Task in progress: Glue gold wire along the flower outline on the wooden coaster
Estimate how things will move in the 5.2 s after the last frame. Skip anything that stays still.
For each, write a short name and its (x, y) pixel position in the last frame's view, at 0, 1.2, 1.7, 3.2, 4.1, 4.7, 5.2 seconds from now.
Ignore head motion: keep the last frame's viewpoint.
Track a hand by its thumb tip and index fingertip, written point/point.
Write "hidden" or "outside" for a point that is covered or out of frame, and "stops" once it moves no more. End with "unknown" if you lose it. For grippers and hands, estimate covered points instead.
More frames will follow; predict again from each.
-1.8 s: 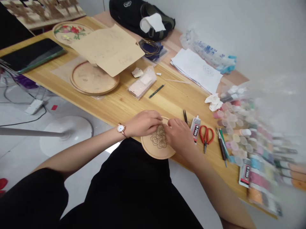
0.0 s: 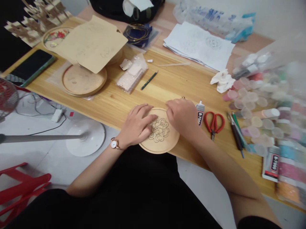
coil of gold wire: (136, 33) (136, 33) (136, 33) (136, 33) (136, 33) (160, 93) (165, 84)
red-handled pliers: (213, 124) (213, 124) (213, 124) (225, 128) (214, 115) (220, 126) (220, 126)
left hand: (149, 126)/(156, 118) (156, 125)/(157, 118) (158, 130)/(157, 121) (155, 125)/(156, 120) stops
right hand: (168, 109)/(165, 110) (171, 106)/(166, 103) (136, 39)/(142, 34) (205, 102)/(212, 99) (204, 107)/(208, 105) (159, 100)/(162, 94) (198, 68)/(193, 68)

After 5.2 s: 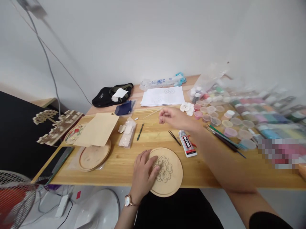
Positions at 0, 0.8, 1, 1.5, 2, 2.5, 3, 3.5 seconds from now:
right hand: (161, 118)/(159, 120) (184, 101)/(185, 104) (186, 101)/(186, 104) (186, 103)/(186, 105) (187, 102)/(188, 104) (190, 102)/(191, 105) (188, 107)/(187, 110) (186, 113)/(186, 115)

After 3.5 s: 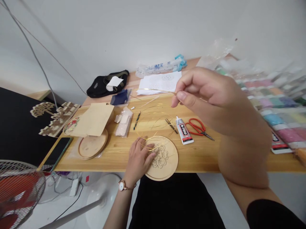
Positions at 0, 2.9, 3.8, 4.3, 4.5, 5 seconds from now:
coil of gold wire: (154, 116) (151, 127) (135, 128) (125, 145) (134, 149) (133, 149)
left hand: (154, 152)/(153, 146) (154, 150)/(159, 142) (109, 152)/(109, 147) (118, 159)/(118, 154) (123, 160)/(122, 156) (127, 161)/(126, 158)
right hand: (174, 94)/(176, 96) (175, 103)/(176, 104) (194, 94)/(202, 90) (189, 125)/(190, 122) (204, 137)/(207, 138) (204, 136)/(205, 134)

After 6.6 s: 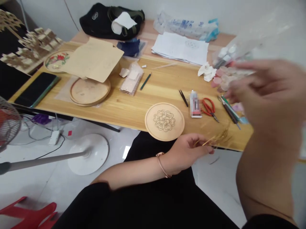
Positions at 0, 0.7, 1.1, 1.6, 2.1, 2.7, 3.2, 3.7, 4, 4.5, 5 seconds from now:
round wooden coaster with flower outline: (164, 121) (164, 121) (164, 121) (165, 121) (160, 130) (158, 124) stops
coil of gold wire: (218, 138) (175, 148) (165, 162) (176, 161) (183, 163) (189, 168) (186, 105) (172, 99) stops
left hand: (216, 150)/(215, 145) (179, 169)/(183, 160) (150, 148)/(157, 144) (159, 135)/(154, 146) (144, 118)/(138, 125) (145, 121)/(140, 119) (134, 125)/(134, 124) (142, 125)/(144, 122) (145, 127)/(147, 121) (153, 133)/(157, 127) (156, 136)/(160, 130)
right hand: (238, 78)/(237, 65) (178, 120)/(180, 121) (178, 131)/(178, 133) (191, 129)/(191, 132) (193, 134)/(193, 135) (199, 143)/(195, 148) (190, 101)/(188, 99) (179, 121)/(173, 122) (179, 124)/(176, 126) (177, 130)/(175, 131) (176, 133)/(174, 132)

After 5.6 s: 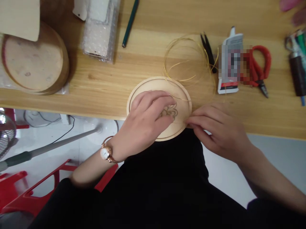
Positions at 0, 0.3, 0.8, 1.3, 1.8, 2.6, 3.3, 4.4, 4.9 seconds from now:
left hand: (169, 117)/(173, 115) (171, 119)/(174, 121) (173, 118)/(176, 119) (170, 117)/(179, 115) (171, 119)/(175, 121) (163, 137)/(169, 134) (180, 121)/(182, 125) (174, 120)/(175, 125) (154, 123)/(159, 116)
right hand: (192, 123)/(186, 124) (188, 123)/(182, 121) (188, 122)/(177, 122) (186, 120)/(180, 121) (189, 119)/(184, 121) (187, 118)/(182, 120) (195, 124)/(190, 125) (190, 122)/(186, 123) (185, 123)/(180, 124)

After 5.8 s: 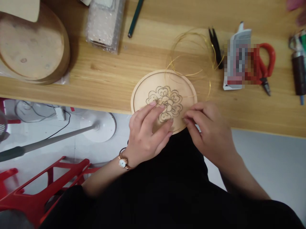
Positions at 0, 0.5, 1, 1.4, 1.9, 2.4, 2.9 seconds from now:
left hand: (168, 130)/(172, 123) (171, 129)/(175, 118) (177, 134)/(176, 117) (178, 138)/(176, 117) stops
right hand: (187, 119)/(183, 119) (187, 118)/(183, 118) (187, 118)/(183, 119) (188, 117)/(185, 119) (188, 114)/(186, 117) (185, 113)/(185, 116) (183, 113)/(185, 117)

